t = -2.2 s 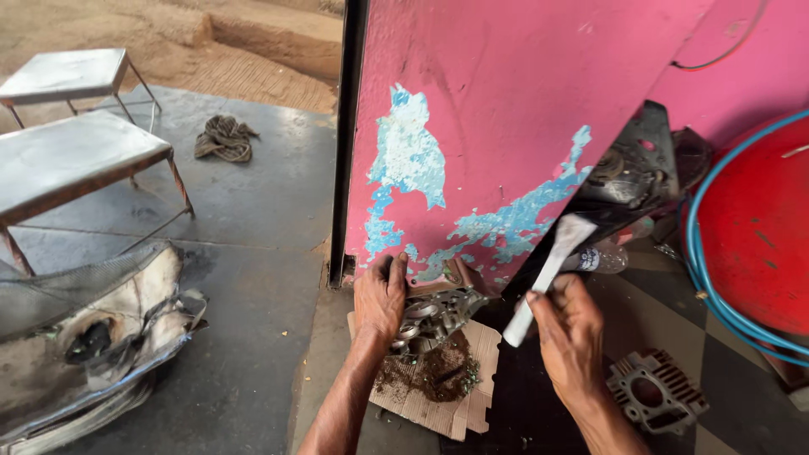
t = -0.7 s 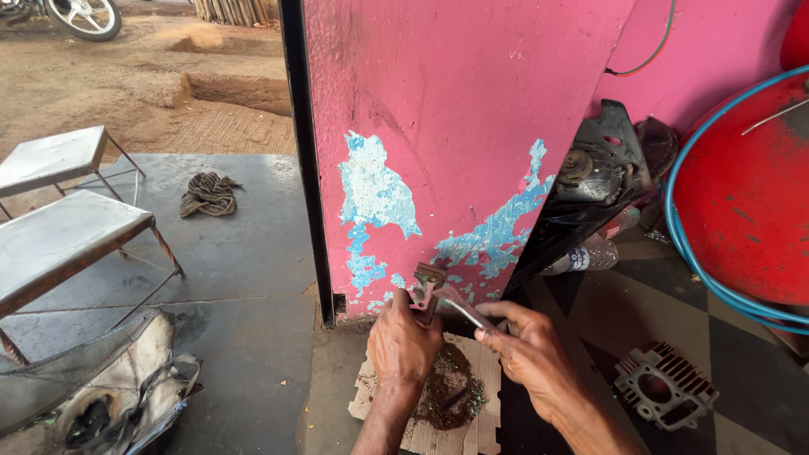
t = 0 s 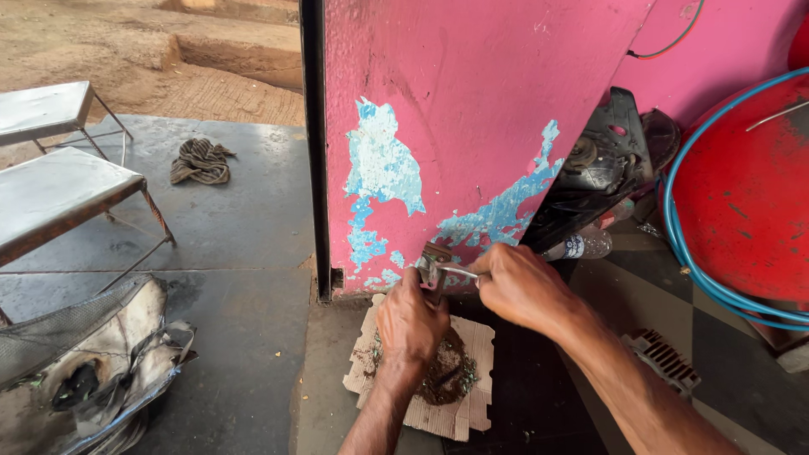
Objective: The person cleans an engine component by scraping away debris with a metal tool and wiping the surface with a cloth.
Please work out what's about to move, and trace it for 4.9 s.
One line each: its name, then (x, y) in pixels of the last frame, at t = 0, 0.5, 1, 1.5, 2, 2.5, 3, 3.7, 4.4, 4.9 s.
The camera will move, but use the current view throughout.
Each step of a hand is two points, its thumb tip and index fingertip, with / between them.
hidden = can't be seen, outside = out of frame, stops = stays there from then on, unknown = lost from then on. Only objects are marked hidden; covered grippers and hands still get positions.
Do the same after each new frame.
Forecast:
flat metal scraper: (460, 270) (462, 270) (476, 278) (483, 280) (466, 266) (459, 252) (504, 297) (478, 286) (467, 279) (476, 293)
right hand: (488, 280)/(476, 271) (481, 283)/(470, 271) (489, 295)/(479, 276) (503, 296)/(489, 276) (488, 289)/(481, 280) (472, 280)/(465, 270) (519, 311)/(516, 294) (499, 301)/(488, 284) (484, 291)/(478, 280) (489, 306)/(487, 291)

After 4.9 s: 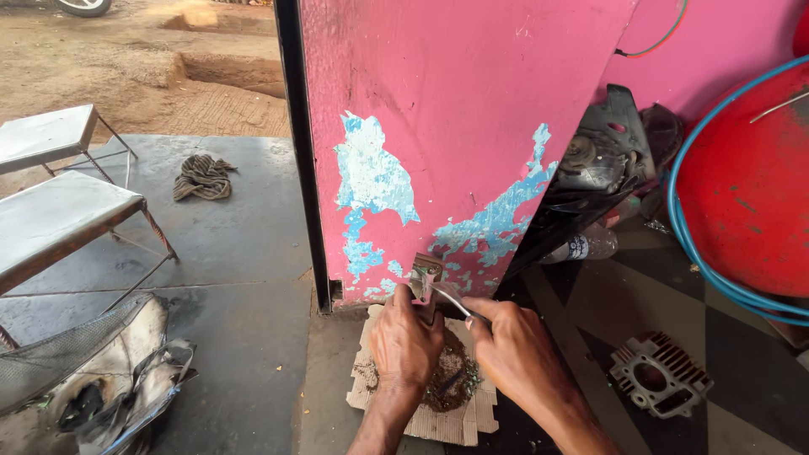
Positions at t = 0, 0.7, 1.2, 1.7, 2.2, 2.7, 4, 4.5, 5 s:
metal engine crankcase half: (425, 291) (412, 289) (450, 313) (436, 298) (437, 308) (433, 314) (427, 311) (427, 312) (434, 321)
flat metal scraper: (456, 303) (437, 283) (488, 293) (489, 317) (498, 328) (483, 310) (471, 305) (512, 296) (497, 298)
left hand: (439, 312)/(413, 303) (430, 314)/(406, 299) (450, 330)/(436, 304) (440, 325)/(418, 312) (431, 321)/(411, 302) (427, 320)/(408, 301) (420, 318)/(403, 296) (415, 323)/(400, 299) (405, 320)/(413, 296)
right hand: (470, 316)/(468, 300) (458, 296)/(452, 284) (491, 293)/(489, 282) (504, 344)/(505, 331) (510, 359)/(510, 338) (494, 336)/(491, 312) (483, 328)/(476, 308) (529, 317)/(514, 309) (512, 327)/(504, 304)

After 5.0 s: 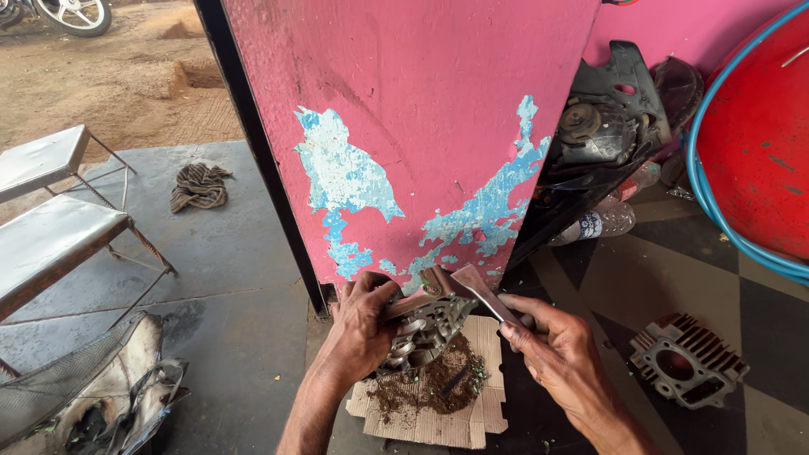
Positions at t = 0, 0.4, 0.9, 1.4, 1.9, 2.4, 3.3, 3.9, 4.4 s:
metal engine crankcase half: (423, 326) (424, 336) (430, 320) (416, 309) (414, 307) (410, 308) (412, 303) (435, 306) (421, 293)
flat metal scraper: (489, 298) (469, 266) (450, 287) (481, 288) (465, 315) (459, 312) (452, 298) (508, 306) (487, 311)
left hand: (392, 327)/(399, 301) (391, 329)/(398, 302) (436, 327)/(396, 293) (460, 353)/(383, 287) (461, 353)/(389, 297) (457, 352)/(388, 296) (451, 359)/(410, 285) (450, 372)/(421, 288) (421, 343)/(403, 288)
right hand: (505, 330)/(497, 304) (474, 290)/(473, 279) (454, 308)/(455, 299) (479, 320)/(488, 294) (488, 337)/(479, 307) (480, 329)/(472, 298) (478, 316)/(474, 295) (533, 338)/(525, 315) (509, 336)/(506, 314)

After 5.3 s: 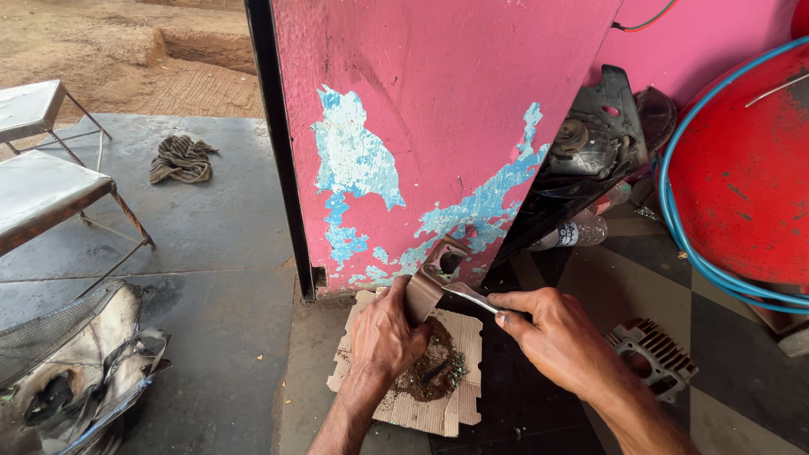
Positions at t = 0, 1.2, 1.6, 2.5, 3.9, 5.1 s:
metal engine crankcase half: (430, 284) (421, 279) (404, 276) (417, 289) (432, 266) (426, 272)
flat metal scraper: (475, 297) (457, 280) (454, 255) (471, 299) (452, 211) (474, 216)
left hand: (425, 328)/(409, 287) (416, 320)/(394, 282) (405, 315)/(386, 285) (410, 281)/(378, 242) (416, 248)/(393, 213) (411, 253)/(390, 215)
right hand: (494, 315)/(493, 298) (478, 298)/(476, 287) (463, 279)/(460, 277) (482, 324)/(480, 303) (471, 223)/(462, 219) (488, 224)/(484, 216)

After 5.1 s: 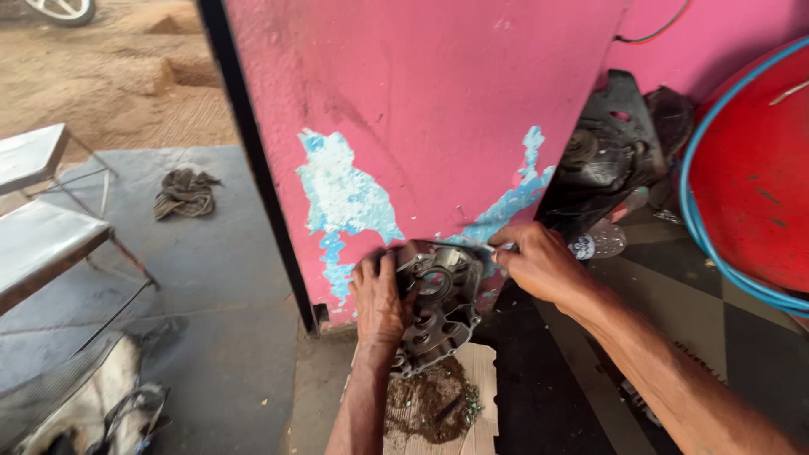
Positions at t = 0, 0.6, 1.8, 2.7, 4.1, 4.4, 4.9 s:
flat metal scraper: (480, 248) (464, 250) (453, 244) (464, 253) (474, 252) (467, 251) (476, 248)
right hand: (496, 257)/(492, 246) (483, 258)/(476, 249) (476, 257)/(471, 258) (482, 261)/(474, 255) (489, 265)/(482, 254) (487, 262)/(479, 251) (497, 260)/(486, 249)

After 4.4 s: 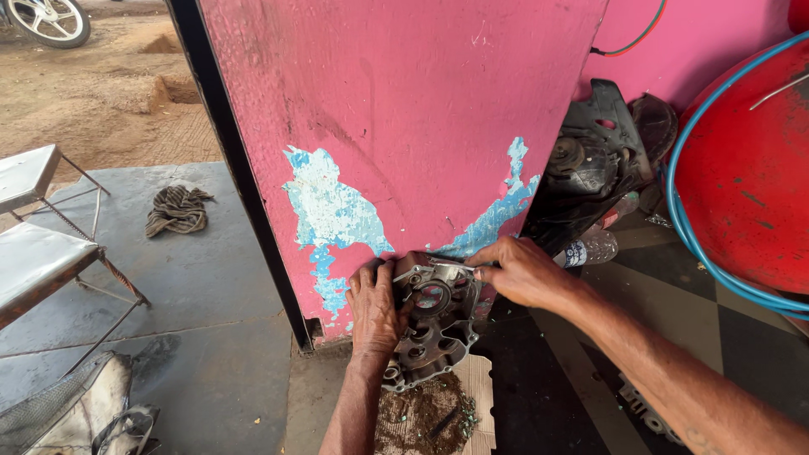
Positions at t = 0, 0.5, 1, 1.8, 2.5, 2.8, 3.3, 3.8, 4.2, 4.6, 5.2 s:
flat metal scraper: (458, 264) (467, 261) (464, 263) (466, 266) (458, 246) (470, 268) (454, 262) (446, 254) (453, 261) (447, 258) (435, 260)
right hand: (477, 275)/(469, 264) (487, 272)/(476, 262) (486, 273)/(473, 262) (487, 275)/(474, 267) (476, 268)/(465, 254) (486, 282)/(477, 270) (479, 271)/(469, 265) (465, 265)/(457, 257) (476, 267)/(469, 266) (475, 252)/(471, 257) (459, 271)/(460, 266)

